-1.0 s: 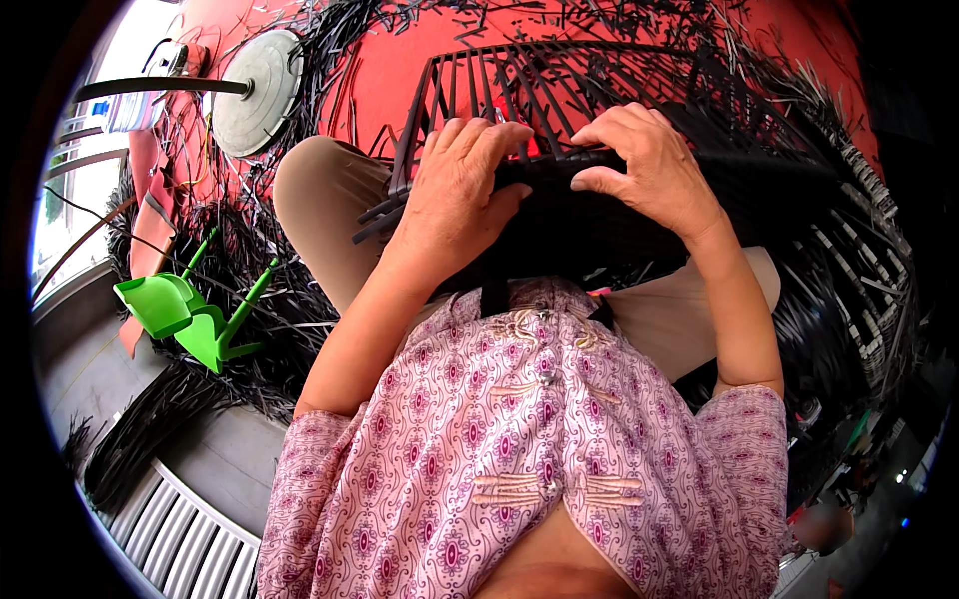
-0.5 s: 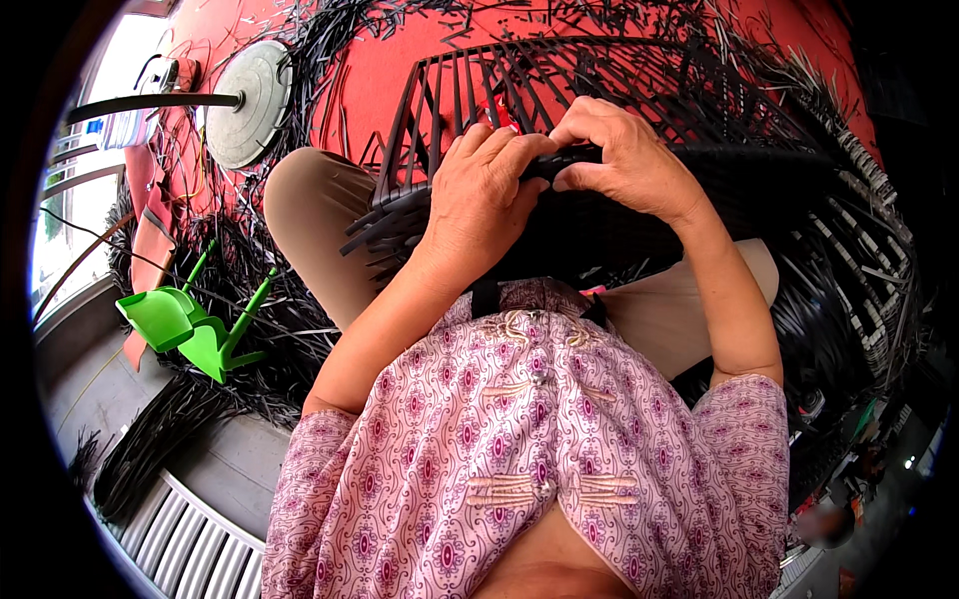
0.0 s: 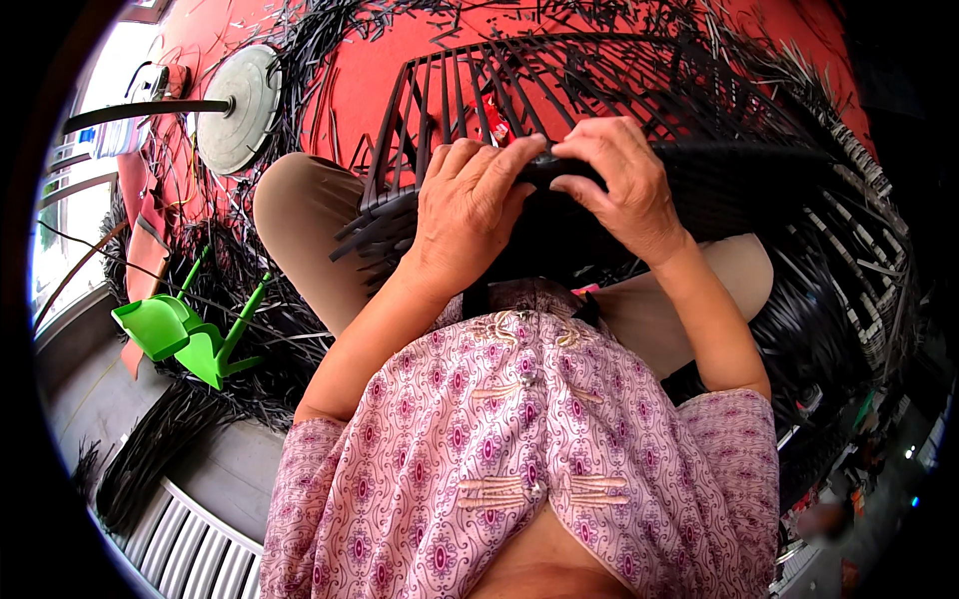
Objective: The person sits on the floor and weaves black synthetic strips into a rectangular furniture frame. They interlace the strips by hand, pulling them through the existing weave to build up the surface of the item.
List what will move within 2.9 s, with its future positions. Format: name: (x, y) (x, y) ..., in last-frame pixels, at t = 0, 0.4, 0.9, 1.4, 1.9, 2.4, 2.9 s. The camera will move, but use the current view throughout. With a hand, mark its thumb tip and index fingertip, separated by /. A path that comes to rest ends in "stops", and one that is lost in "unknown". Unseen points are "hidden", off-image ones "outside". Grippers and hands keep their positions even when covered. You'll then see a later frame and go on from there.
black woven furniture frame: (577, 154) (588, 152) (594, 155) (519, 115) (410, 128) (397, 128) (399, 121)
left hand: (525, 189)/(538, 138) (569, 178)/(588, 123) (583, 182)/(597, 122) (454, 65)/(438, 20) (335, 106)/(330, 72) (320, 92)/(317, 69) (329, 75)/(332, 56)
right hand: (562, 183)/(570, 150) (596, 170)/(610, 142) (608, 174)/(628, 144) (505, 87)/(541, 45) (394, 116)/(415, 85) (380, 101)/(402, 73) (386, 84)/(395, 53)

